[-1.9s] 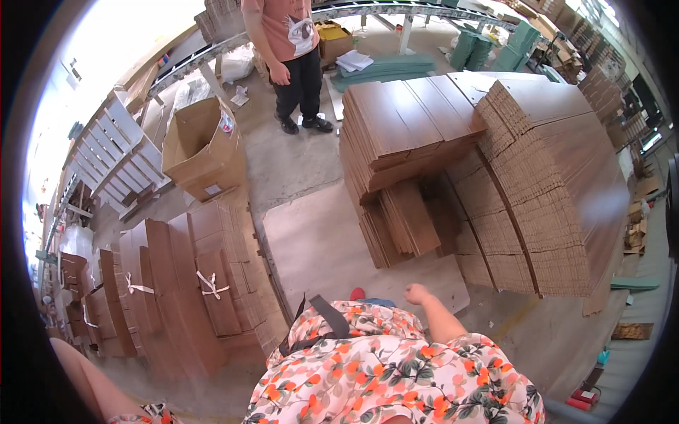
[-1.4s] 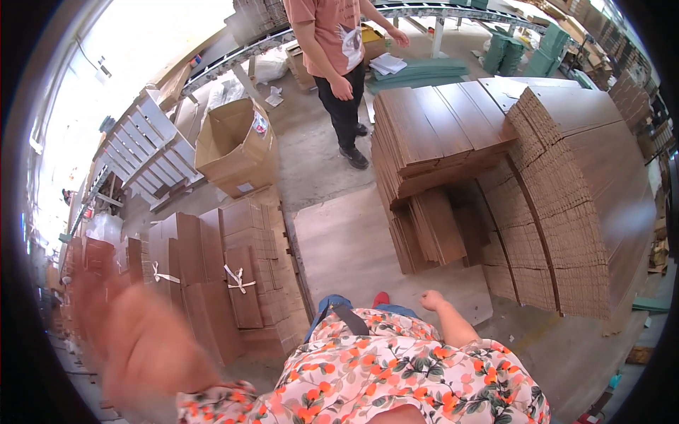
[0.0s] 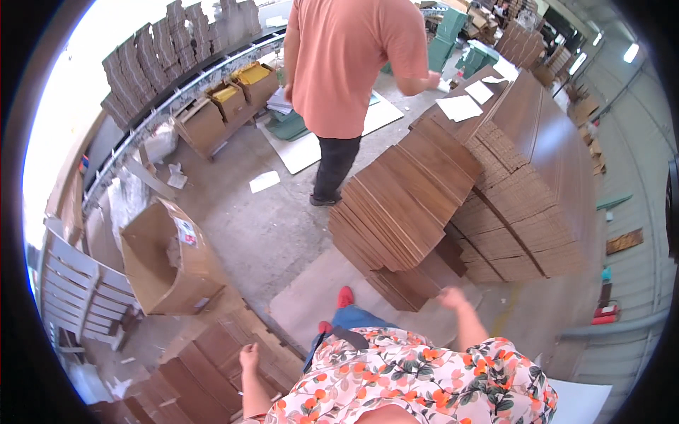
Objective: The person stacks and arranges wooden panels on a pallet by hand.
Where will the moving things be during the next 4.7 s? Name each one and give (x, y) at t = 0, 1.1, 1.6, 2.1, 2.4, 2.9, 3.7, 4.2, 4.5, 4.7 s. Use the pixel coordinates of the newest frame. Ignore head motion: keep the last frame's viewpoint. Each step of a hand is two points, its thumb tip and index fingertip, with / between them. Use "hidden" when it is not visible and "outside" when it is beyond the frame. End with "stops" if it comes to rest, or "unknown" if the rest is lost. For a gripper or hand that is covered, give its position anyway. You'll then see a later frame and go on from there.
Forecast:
left hand: (257, 344)/(252, 345) (268, 300)/(263, 300) (255, 300)/(250, 299) (257, 298)/(253, 296) (250, 300)/(247, 299) (253, 310)/(250, 310) (375, 336)/(362, 335) (442, 292)/(432, 293) (421, 305)/(411, 311) (431, 299)/(414, 308)
right hand: (439, 297)/(440, 295) (418, 255)/(422, 253) (412, 268)/(420, 266) (398, 349)/(403, 348) (375, 342)/(384, 338) (398, 372)/(404, 369) (449, 378)/(450, 376) (497, 347)/(497, 346) (491, 312)/(490, 310) (485, 287)/(486, 284)

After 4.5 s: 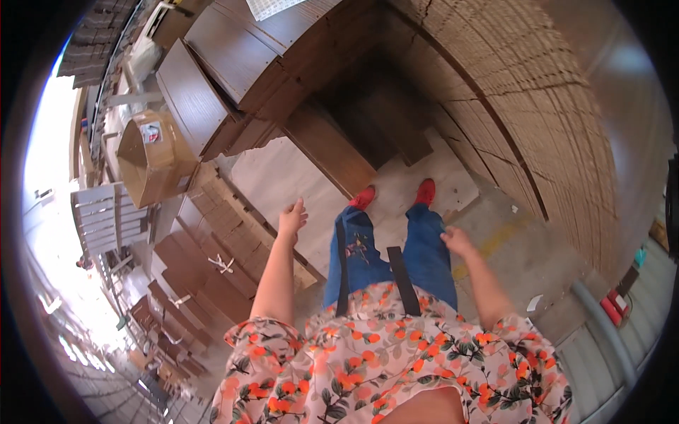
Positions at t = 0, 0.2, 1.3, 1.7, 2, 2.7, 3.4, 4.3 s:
small bunch of brown wooden panels: (402, 131) (402, 131) (401, 132) (398, 152) (348, 165) (334, 153) (283, 212) (283, 212)
left hand: (303, 199)/(302, 203) (320, 193)/(311, 199) (333, 164)/(329, 169) (325, 164)/(314, 167) (330, 188)/(333, 188) (328, 229)/(331, 230) (377, 283)/(364, 280) (365, 284)/(354, 280)
right hand: (440, 235)/(446, 231) (448, 194)/(457, 189) (419, 143)/(426, 153) (429, 182)/(434, 180) (383, 184)/(391, 181) (370, 151)/(384, 146) (298, 159)/(301, 153) (275, 126)/(282, 121)

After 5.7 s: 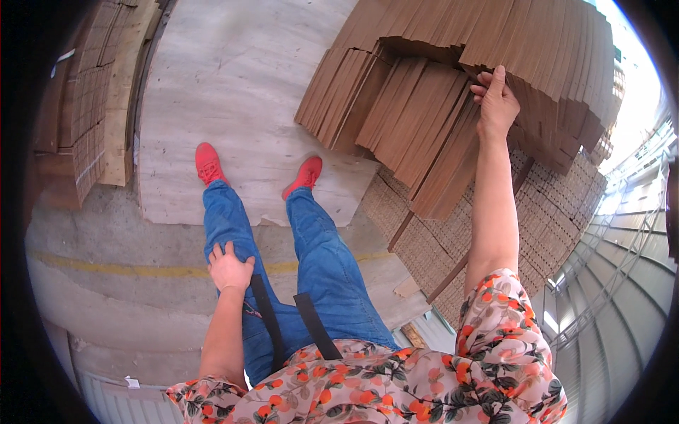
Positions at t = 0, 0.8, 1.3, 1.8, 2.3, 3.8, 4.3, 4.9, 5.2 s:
few grooved brown wooden panels: hidden hidden hidden hidden hidden (599, 83) (568, 157) (543, 242) (546, 247)
thick bunch of grooved brown wooden panels: hidden hidden hidden hidden hidden (600, 55) (600, 55) (595, 58) (579, 49)
left hand: (250, 261)/(229, 245) (251, 261)/(230, 245) (252, 261)/(230, 245) (252, 261)/(231, 245) (251, 260)/(229, 244) (549, 158)/(551, 88) (564, 166)/(526, 127) (583, 44)/(537, 9) (564, 41)/(526, 10)
right hand: (500, 69)/(482, 76) (520, 75)/(499, 81) (537, 86)/(512, 90) (554, 99)/(525, 99) (563, 100)/(535, 107) (582, 132)/(565, 124) (552, 178)/(525, 159) (515, 260)/(494, 245) (511, 264)/(490, 251)

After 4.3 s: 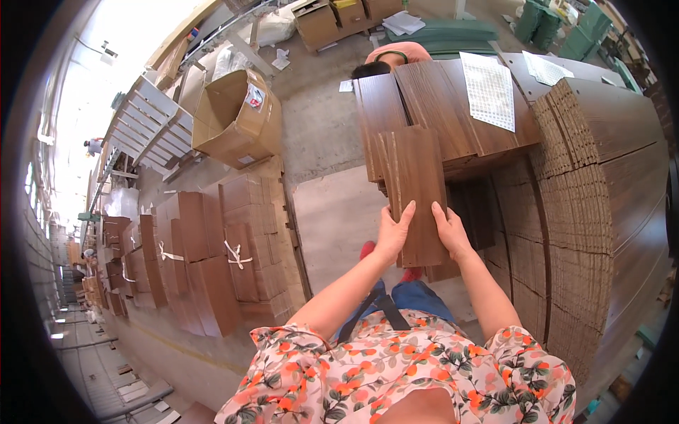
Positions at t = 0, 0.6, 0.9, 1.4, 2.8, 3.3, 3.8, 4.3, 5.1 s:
few grooved brown wooden panels: (415, 195) (480, 246) (475, 251) (473, 244) (437, 130) (449, 161) stops
thick bunch of grooved brown wooden panels: (380, 108) (379, 126) (382, 128) (386, 130) (375, 137) (374, 132) (375, 133) (374, 130) (376, 135)
white sheet of stickers: (489, 91) (489, 91) (489, 91) (489, 91) (489, 91) (489, 91) (488, 92) (414, 103) (420, 105)
single grooved brown wooden panel: hidden hidden hidden hidden hidden hidden hidden (466, 104) (479, 130)
left hand: (411, 205)/(398, 206) (370, 136)/(362, 145) (376, 141)/(371, 141) (358, 140)/(386, 155) (366, 139)/(366, 141) (371, 136)/(368, 135) (370, 142)/(369, 141) stops
right hand: (435, 207)/(431, 209) (486, 268)/(479, 267) (479, 274)/(473, 274) (481, 266)/(475, 265) (468, 171)/(462, 173) (408, 189)/(421, 201) (494, 116)/(515, 117) (426, 131)/(444, 128) (498, 168)/(495, 166)

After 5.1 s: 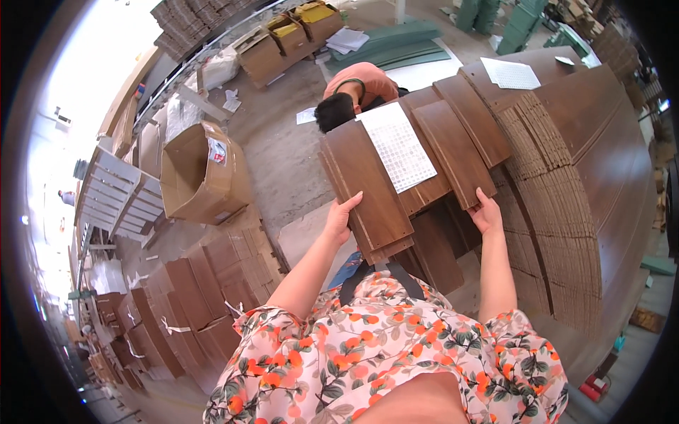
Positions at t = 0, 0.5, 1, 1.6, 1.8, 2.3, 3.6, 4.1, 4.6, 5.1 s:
thick bunch of grooved brown wooden panels: (365, 191) (371, 190) (365, 191) (374, 186) (373, 192) (382, 218) (463, 278) (495, 284) (500, 290) (461, 248)
single grooved brown wooden panel: (454, 153) (373, 187) hidden hidden hidden hidden hidden hidden hidden hidden
left hand: (359, 193)/(357, 190) (357, 188)/(358, 186) (356, 192)/(351, 193) (333, 186)/(357, 188) (348, 186)/(358, 185) (354, 221)/(361, 207) (437, 276)/(430, 252) (482, 297)/(467, 281) (489, 297)/(476, 299) (446, 348)/(438, 340)
right hand: (479, 188)/(475, 184) (403, 236)/(404, 251) (473, 156)/(494, 126) (387, 236)/(414, 207) (383, 230)/(404, 202) (400, 265)/(410, 224) (462, 271)/(463, 251) (497, 297)/(490, 287) (500, 291)/(492, 292) (457, 243)/(455, 243)

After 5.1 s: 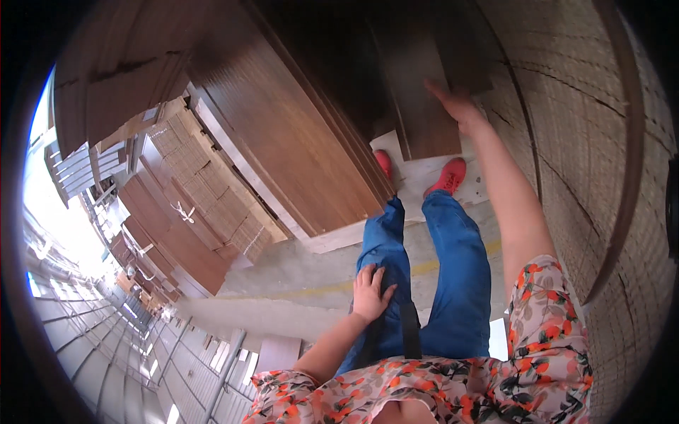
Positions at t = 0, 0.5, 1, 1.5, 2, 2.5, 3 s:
small bunch of brown wooden panels: (286, 132) (286, 132) (286, 132) (280, 124) (290, 138) (321, 149) (457, 132)
thick bunch of grooved brown wooden panels: (420, 93) (397, 69) stops
left hand: (394, 286)/(383, 268) (374, 264)/(371, 260) (259, 161)/(285, 148) (266, 165)/(278, 148) (291, 185)/(277, 163) (319, 192)/(297, 164) (293, 175)/(268, 160)
right hand: (424, 83)/(430, 85) (408, 61)/(427, 65) (364, 159)/(382, 128) (340, 187)/(366, 146) (357, 204)/(375, 164) (366, 192)/(389, 153) (491, 163)/(486, 155)

